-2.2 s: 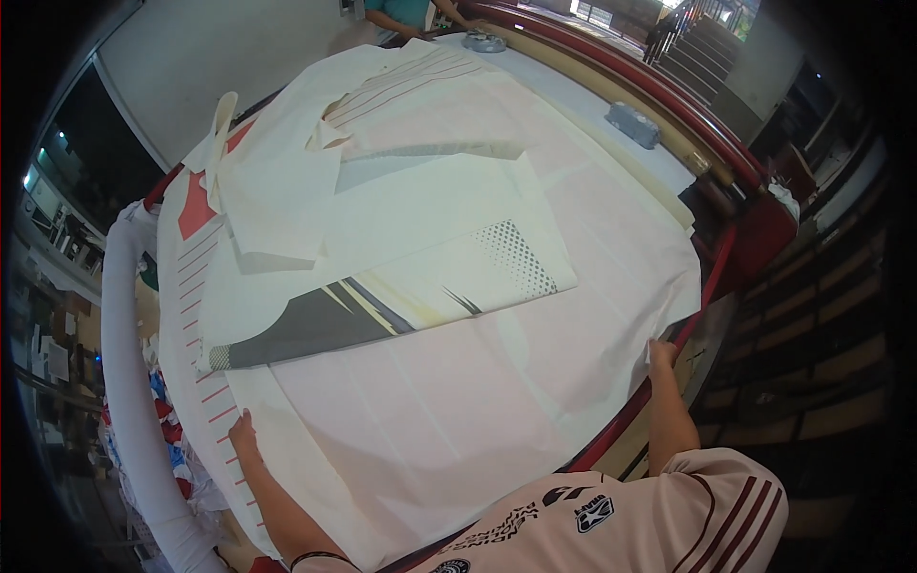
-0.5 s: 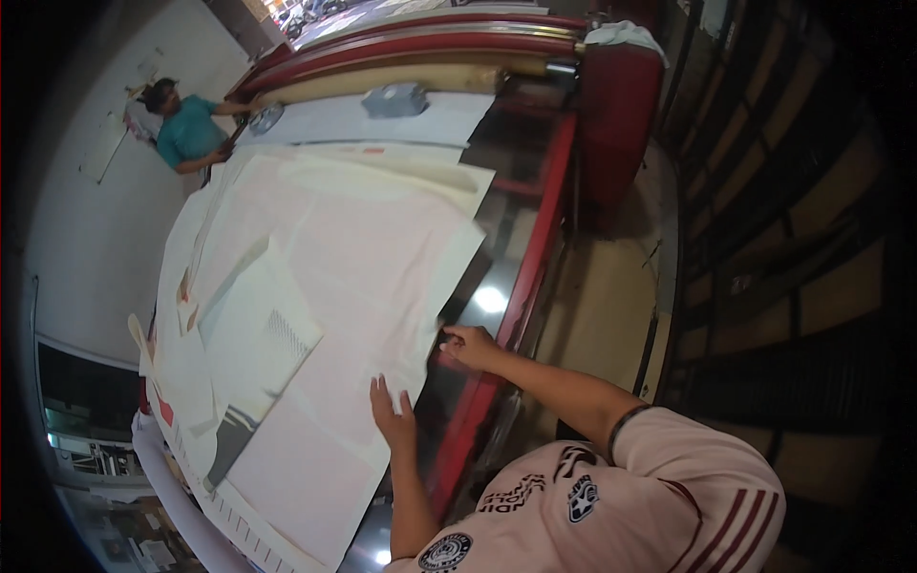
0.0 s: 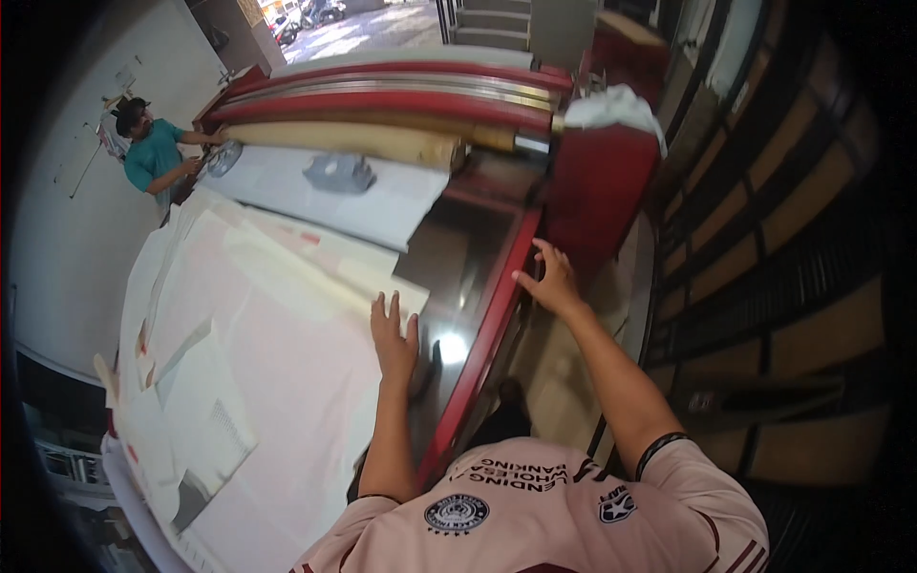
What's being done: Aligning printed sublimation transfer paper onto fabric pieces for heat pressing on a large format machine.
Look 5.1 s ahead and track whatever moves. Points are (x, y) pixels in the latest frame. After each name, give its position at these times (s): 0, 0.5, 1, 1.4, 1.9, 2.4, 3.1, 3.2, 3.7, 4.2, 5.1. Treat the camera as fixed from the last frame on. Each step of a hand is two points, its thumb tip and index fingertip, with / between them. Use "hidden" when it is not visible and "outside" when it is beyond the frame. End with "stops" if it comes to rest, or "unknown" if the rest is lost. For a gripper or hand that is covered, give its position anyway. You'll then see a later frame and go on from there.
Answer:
long brown paper roll: (341, 138) (342, 133) (340, 118) (354, 74) (367, 71) stops
blue-grey wrapped weight block: (340, 173) (340, 173) (340, 173) (340, 173) (340, 173) (340, 173) (346, 171) (362, 165) (497, 217) (576, 102) (611, 112)
left hand: (414, 318)/(397, 292) (445, 255)/(417, 241) (445, 251)/(416, 243) (445, 253)/(416, 243) (421, 237)/(405, 228) (402, 249)/(372, 239) (414, 243)/(380, 236) (413, 240)/(381, 231) unknown
right hand: (519, 271)/(539, 237) (455, 176)/(456, 133) (439, 144)/(439, 107) (456, 86)/(452, 54) (448, 88)/(454, 65) (435, 196)/(444, 175) (355, 179)/(355, 149) (376, 175)/(373, 143) (518, 229)/(512, 187) (605, 118)/(585, 72) (456, 167)/(458, 147)

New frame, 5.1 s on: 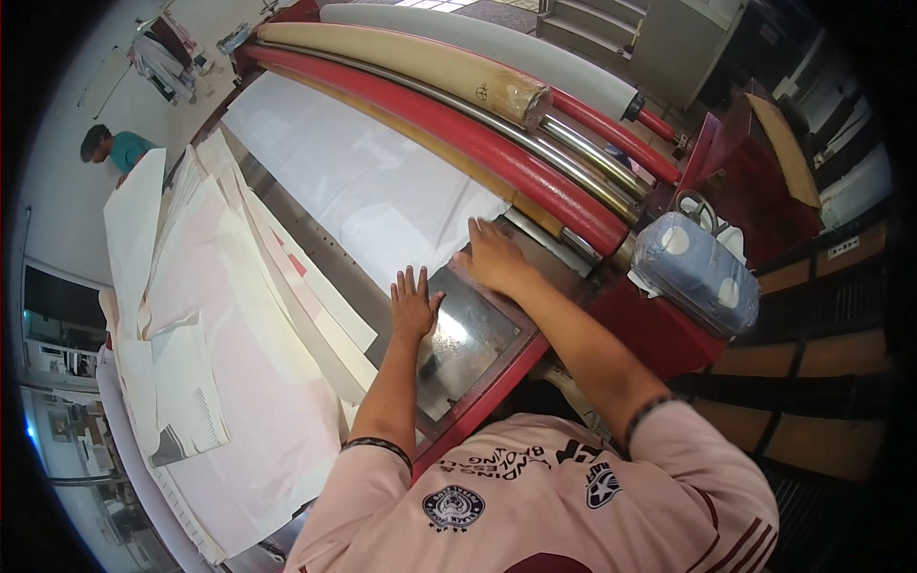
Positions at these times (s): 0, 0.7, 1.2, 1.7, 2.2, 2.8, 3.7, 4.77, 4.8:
large pale pink transfer paper sheet: (236, 365) (236, 365) (231, 416) (223, 449) (225, 466) (194, 527) (165, 537) stops
grey and yellow patterned transfer paper sheet: (183, 390) (183, 390) (183, 390) (183, 390) (183, 390) (183, 390) (183, 390) (216, 485) (221, 481)
left hand: (443, 293)/(423, 267) (432, 386)/(415, 364) (366, 553)/(341, 550) (346, 550)/(323, 544) (281, 502)/(290, 493) (277, 528)/(281, 522) (226, 493)/(217, 488) (283, 540)/(263, 524) (282, 541)/(262, 526)
right hand: (466, 254)/(480, 218) (413, 339)/(418, 317) (303, 394)/(306, 385) (317, 387)/(313, 360) (331, 369)/(338, 352) (321, 414)/(311, 396) (267, 434)/(264, 410) (237, 488)/(227, 469) (241, 477)/(234, 458)

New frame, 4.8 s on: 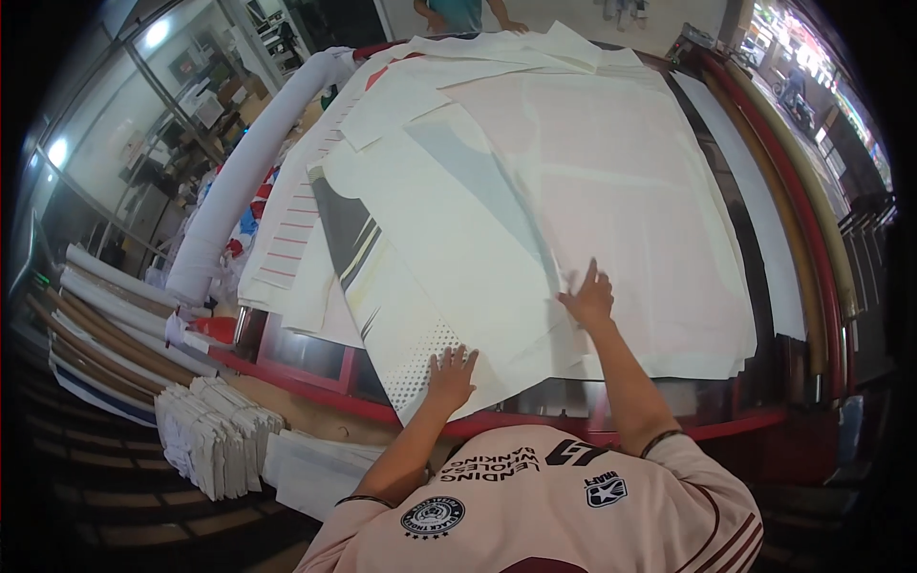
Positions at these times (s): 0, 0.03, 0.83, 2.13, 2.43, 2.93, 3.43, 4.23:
grey and yellow patterned transfer paper sheet: (437, 258) (438, 261) (497, 196) (537, 230) (558, 230) (575, 228) stops
left hand: (474, 387)/(475, 351) (474, 387)/(475, 352) (508, 499)/(539, 442) (283, 286)/(290, 286) (323, 300)/(335, 302) (378, 309)/(352, 301) (407, 329)/(370, 331) (420, 445)/(391, 433)
right hand: (554, 299)/(574, 275) (563, 296)/(583, 276) (591, 154)/(584, 131) (712, 326)/(715, 318) (681, 331)/(702, 332) (699, 334)/(711, 329) (677, 373)/(682, 382) (668, 351)/(667, 350)

